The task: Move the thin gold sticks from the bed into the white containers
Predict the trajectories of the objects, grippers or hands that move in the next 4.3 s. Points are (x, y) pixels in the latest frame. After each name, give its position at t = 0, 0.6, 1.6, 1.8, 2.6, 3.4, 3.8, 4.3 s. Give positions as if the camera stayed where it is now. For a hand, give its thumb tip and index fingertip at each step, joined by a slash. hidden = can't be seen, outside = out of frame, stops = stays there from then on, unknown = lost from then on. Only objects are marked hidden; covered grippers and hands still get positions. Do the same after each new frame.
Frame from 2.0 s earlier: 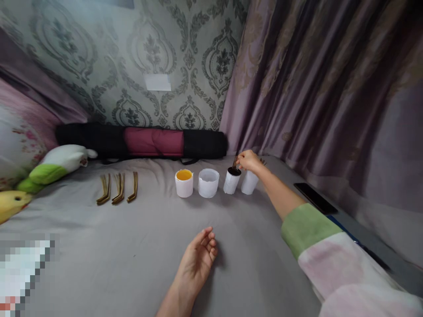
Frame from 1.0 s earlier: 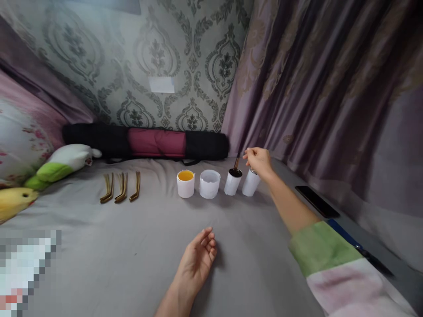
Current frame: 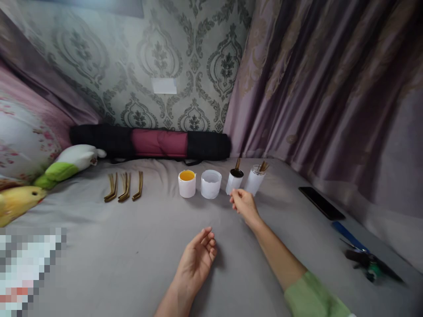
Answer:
left hand: (208, 233)/(210, 229) (207, 231)/(209, 230) (207, 229)/(208, 228) (204, 227)/(204, 226) (172, 203)/(171, 203) (142, 196)/(142, 195) (133, 193)/(135, 192) (135, 192)/(137, 190)
right hand: (233, 189)/(230, 196) (218, 201)/(216, 211) (215, 205)/(214, 212) stops

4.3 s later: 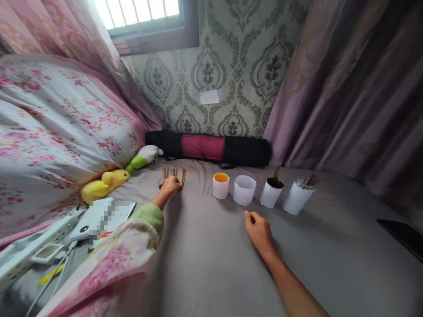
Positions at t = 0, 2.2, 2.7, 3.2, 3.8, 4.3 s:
thin gold stick with bent end: (175, 174) (177, 174) (176, 175) (174, 176) (180, 183) (183, 185)

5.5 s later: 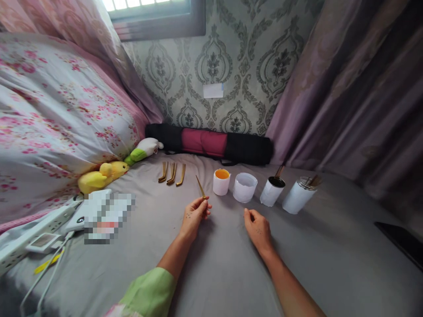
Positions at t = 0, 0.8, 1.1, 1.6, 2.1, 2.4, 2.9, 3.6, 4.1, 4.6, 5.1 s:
thin gold stick with bent end: (200, 188) (218, 193) (227, 193) (237, 195) (242, 207) (242, 215) (242, 217) (243, 213) (245, 210) stops
left hand: (208, 201)/(209, 198) (224, 217)/(226, 211) (231, 222)/(234, 215) (232, 229)/(238, 220) (231, 232)/(238, 225) (231, 233)/(238, 226) (231, 233)/(238, 229) (231, 232)/(236, 227) (231, 232)/(234, 226) (231, 229)/(234, 227) (231, 226)/(235, 228)
right hand: (247, 210)/(246, 220) (246, 211)/(244, 218) (246, 211)/(244, 218) (247, 212)/(244, 218) (247, 211)/(240, 216) stops

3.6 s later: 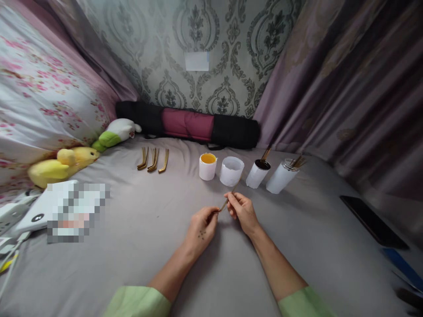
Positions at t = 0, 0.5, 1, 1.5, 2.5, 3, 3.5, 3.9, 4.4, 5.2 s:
right hand: (231, 195)/(225, 198) (231, 195)/(225, 197) (231, 195)/(225, 197) (232, 195)/(227, 198) (233, 196)/(227, 199) (236, 194)/(230, 195) (245, 186)/(239, 188) (251, 181)/(245, 183) (255, 176)/(249, 178) (260, 177)/(257, 182)

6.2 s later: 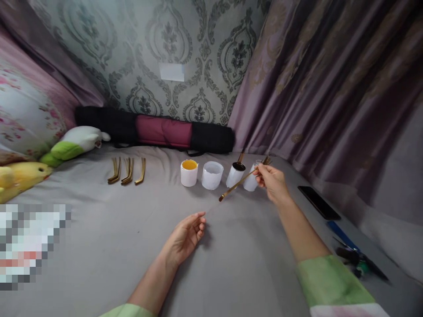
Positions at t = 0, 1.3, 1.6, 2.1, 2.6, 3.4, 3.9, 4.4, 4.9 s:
thin gold stick with bent end: (237, 184) (257, 155) (253, 157) (247, 160) (244, 161) stops
right hand: (259, 164)/(256, 168) (281, 134)/(274, 139) (271, 136)/(267, 140) (260, 141)/(256, 145) (253, 148)/(249, 152) (248, 153)/(244, 158) stops

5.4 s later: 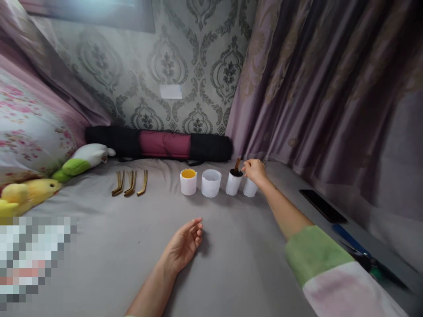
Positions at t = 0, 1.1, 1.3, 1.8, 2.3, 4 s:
left hand: (197, 223)/(200, 219) (199, 223)/(201, 219) (198, 223)/(201, 219) (197, 221)/(200, 219) (197, 221)/(200, 219) (148, 189)/(145, 188)
right hand: (246, 164)/(242, 168) (243, 180)/(239, 182) (234, 185)/(230, 189) (212, 203)/(211, 211) (209, 205)/(210, 213) (209, 207)/(210, 215)

